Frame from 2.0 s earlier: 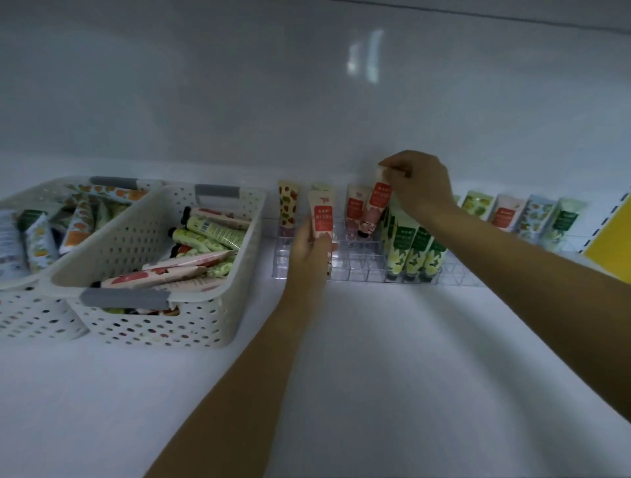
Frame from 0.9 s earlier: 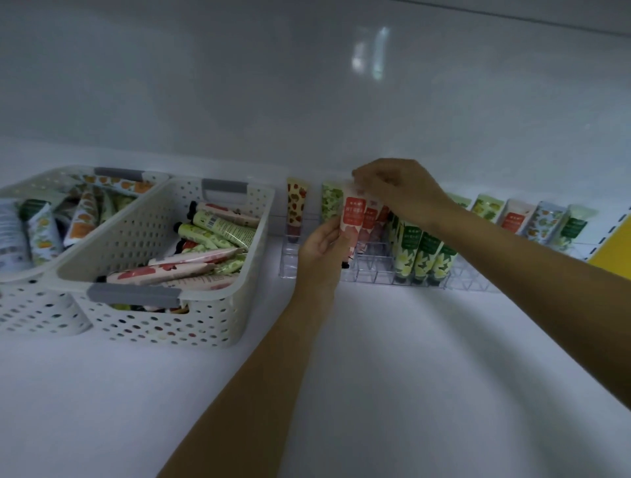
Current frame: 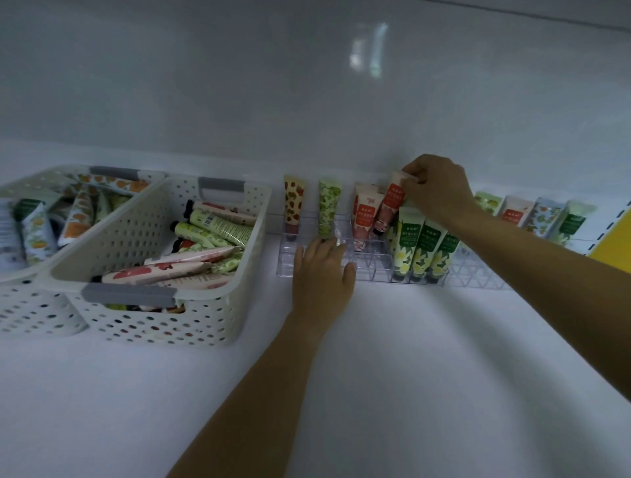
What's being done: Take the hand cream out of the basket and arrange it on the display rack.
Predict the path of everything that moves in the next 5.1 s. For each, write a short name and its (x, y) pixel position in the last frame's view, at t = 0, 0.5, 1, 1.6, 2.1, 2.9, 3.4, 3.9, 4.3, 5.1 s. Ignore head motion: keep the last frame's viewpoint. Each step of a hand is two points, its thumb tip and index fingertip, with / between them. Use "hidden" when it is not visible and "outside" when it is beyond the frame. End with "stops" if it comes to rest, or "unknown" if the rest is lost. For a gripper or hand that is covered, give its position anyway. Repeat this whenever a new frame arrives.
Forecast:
pink hand cream tube with red label: (391, 202) (384, 211) (380, 220) (384, 216) stops
pink hand cream tube with red label: (189, 256) (189, 256) (189, 256) (189, 256) (196, 256) (229, 179) (378, 218) (390, 262) (395, 211) (379, 215)
pink hand cream tube with red label: (156, 272) (156, 272) (156, 272) (156, 272) (166, 268) (147, 192) (333, 191) (346, 222) (337, 221) (343, 218)
left hand: (350, 263)/(344, 243) (350, 262)/(344, 241) (350, 261)/(343, 245) (198, 179)/(215, 165) (163, 275)/(176, 262) (148, 192)/(157, 163) (346, 188)/(334, 179) (348, 223)/(348, 211) (335, 216)/(337, 201) (334, 221)/(341, 212)
right hand: (409, 174)/(403, 172) (398, 183)/(392, 182) (384, 185)/(387, 184) (210, 189)/(216, 194) (206, 252)/(225, 250) (243, 191)/(251, 162) (385, 197)/(387, 203) (378, 250)/(390, 256) (384, 199)/(399, 199) (380, 190)/(381, 184)

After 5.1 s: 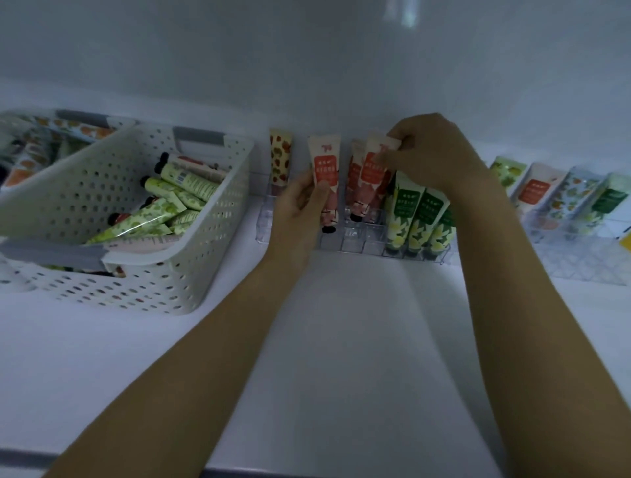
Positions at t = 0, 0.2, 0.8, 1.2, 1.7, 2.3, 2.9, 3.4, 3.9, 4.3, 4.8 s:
pink hand cream tube with red label: (371, 177) (367, 179) (360, 191) stops
pink hand cream tube with red label: (326, 179) (332, 181) (341, 183) (371, 180) (395, 179) (383, 192) (379, 186) stops
pink hand cream tube with red label: (143, 244) (143, 244) (143, 244) (143, 244) (143, 244) (143, 244) (143, 244) (143, 244) (115, 158) (64, 127) (27, 101)
left hand: (321, 183)/(329, 173) (327, 186)/(333, 175) (337, 189)/(340, 173) (347, 198)/(348, 193) (354, 222)/(357, 215) (354, 223)/(353, 221) (297, 144)/(311, 134) (133, 252)/(138, 238) (112, 193)/(120, 167) (95, 151)/(83, 127) (68, 137)/(64, 110)
right hand: (376, 148)/(379, 141) (372, 157)/(377, 150) (355, 107)/(355, 112) (379, 149)/(373, 138) (411, 146)/(404, 139) (383, 167)/(382, 160) (318, 121)/(310, 116) (149, 240)/(131, 229) (205, 173)/(208, 160) (201, 198)/(213, 185) (206, 210)/(209, 194)

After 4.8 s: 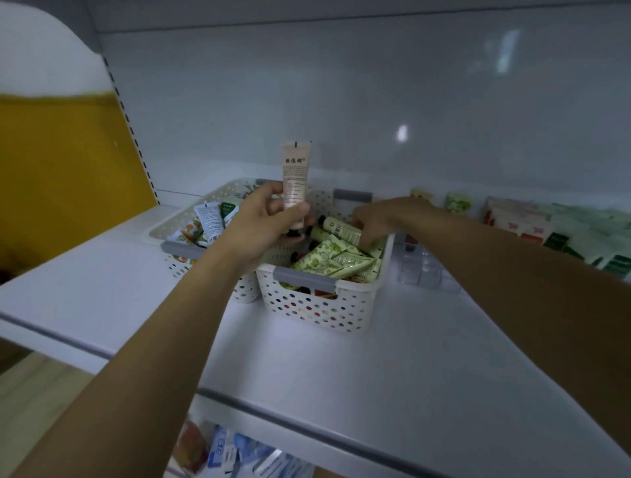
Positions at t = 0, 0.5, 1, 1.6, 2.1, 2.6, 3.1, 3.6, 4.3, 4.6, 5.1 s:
pink hand cream tube with red label: (295, 184) (299, 188) (331, 163) (506, 240) (477, 227) (462, 229) (486, 232) (571, 236) (567, 258) (559, 261) (547, 257)
pink hand cream tube with red label: (345, 226) (342, 233) (429, 191) (596, 277) (518, 237) (510, 244) (500, 253) (504, 253) (509, 253) stops
left hand: (307, 204)/(302, 187) (309, 203)/(306, 188) (321, 190)/(338, 174) (496, 251)/(501, 252) (478, 249)/(473, 237) (472, 250)/(458, 237) (482, 257)/(468, 236) (523, 276)/(512, 242) (499, 293)/(504, 284) (492, 298)/(504, 278) (494, 303)/(508, 265)
right hand: (363, 253)/(362, 241) (354, 248)/(360, 247) (432, 171)/(421, 173) (603, 280)/(598, 276) (525, 240)/(526, 228) (518, 249)/(520, 240) (507, 262)/(507, 246) (531, 246)/(539, 230) (534, 262)/(546, 248) (534, 263)/(566, 226) (532, 266)/(532, 243)

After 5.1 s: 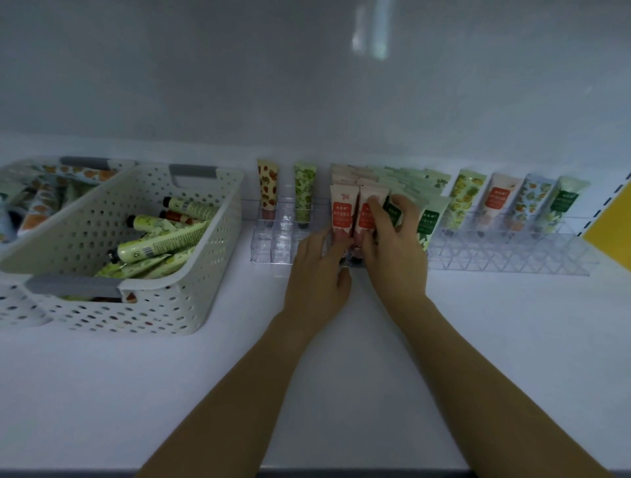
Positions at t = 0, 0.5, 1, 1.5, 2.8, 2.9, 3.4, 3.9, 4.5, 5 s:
light green patterned hand cream tube: (190, 208) (190, 208) (190, 208) (193, 208) (326, 133) (341, 140) (315, 140) (318, 174) (316, 185) (310, 197)
light green patterned hand cream tube: (161, 242) (161, 242) (161, 242) (169, 232) (203, 108) (265, 134) (278, 194) (270, 196) (280, 195) (284, 194)
left hand: (337, 268)/(348, 230) (324, 216)/(329, 196) (153, 220)/(159, 219) (163, 235)/(168, 215) (214, 113)/(202, 91) (268, 143)/(262, 117) (279, 205)/(270, 189) (269, 209)/(263, 199) (278, 209)/(272, 196) (282, 211)/(280, 195)
right hand: (363, 229)/(365, 206) (345, 228)/(345, 202) (186, 193)/(184, 183) (203, 199)/(212, 204) (349, 84)/(329, 99) (376, 100)/(341, 103) (315, 101)/(329, 106) (329, 138)/(329, 147) (335, 153)/(328, 149) (322, 139)/(317, 136)

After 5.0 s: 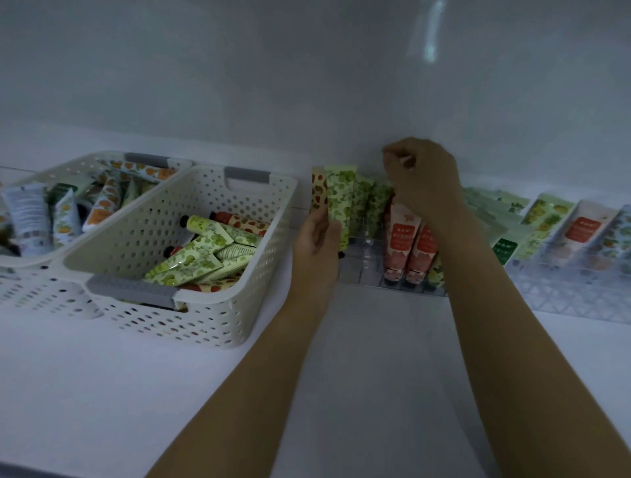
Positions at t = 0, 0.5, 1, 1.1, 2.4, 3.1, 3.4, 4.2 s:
light green patterned hand cream tube: (340, 207) (344, 201) (361, 202) (359, 210) (354, 216) stops
light green patterned hand cream tube: (219, 230) (219, 230) (219, 230) (219, 230) (227, 229) (294, 139) (398, 145) (386, 194)
light green patterned hand cream tube: (189, 254) (189, 254) (189, 254) (189, 254) (204, 244) (212, 166) (333, 134) (332, 220)
left hand: (335, 225)/(334, 207) (338, 220)/(333, 198) (345, 258)/(339, 252) (345, 259)/(339, 254) (199, 243)/(203, 238) (222, 157)/(217, 136) (334, 130)/(324, 107) (333, 218)/(323, 201)
right hand: (388, 151)/(380, 147) (353, 175)/(346, 163) (378, 179)/(374, 172) (374, 189)/(372, 181) (233, 239)/(224, 226) (297, 129)/(294, 124) (406, 116)/(423, 85) (385, 174)/(394, 156)

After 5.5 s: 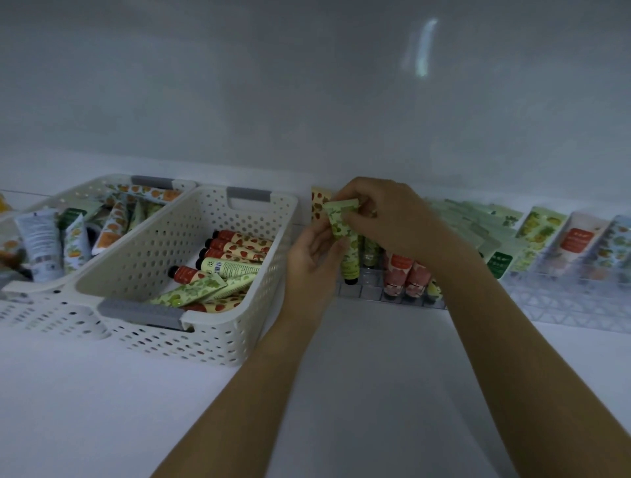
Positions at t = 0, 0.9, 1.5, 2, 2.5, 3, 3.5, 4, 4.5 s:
light green patterned hand cream tube: (346, 239) (357, 240) (357, 230) stops
light green patterned hand cream tube: (191, 292) (191, 292) (191, 292) (191, 292) (172, 260) (273, 166) (363, 280) (354, 276) (335, 259)
light green patterned hand cream tube: (229, 289) (229, 289) (229, 289) (229, 289) (214, 264) (382, 238) (415, 300) (414, 300) (394, 212)
left hand: (344, 239)/(340, 213) (349, 263)/(335, 260) (328, 199)/(317, 173) (202, 278)/(212, 266) (200, 248)/(192, 260) (270, 122)/(288, 114) (359, 274)/(374, 259) (351, 296)/(358, 282) (334, 279)/(341, 255)
right hand: (341, 208)/(329, 197) (364, 212)/(360, 199) (332, 153)/(320, 149) (233, 284)/(226, 262) (224, 253)/(245, 263) (394, 181)/(376, 196) (388, 268)/(392, 264) (400, 278)/(403, 275) (392, 172)/(390, 166)

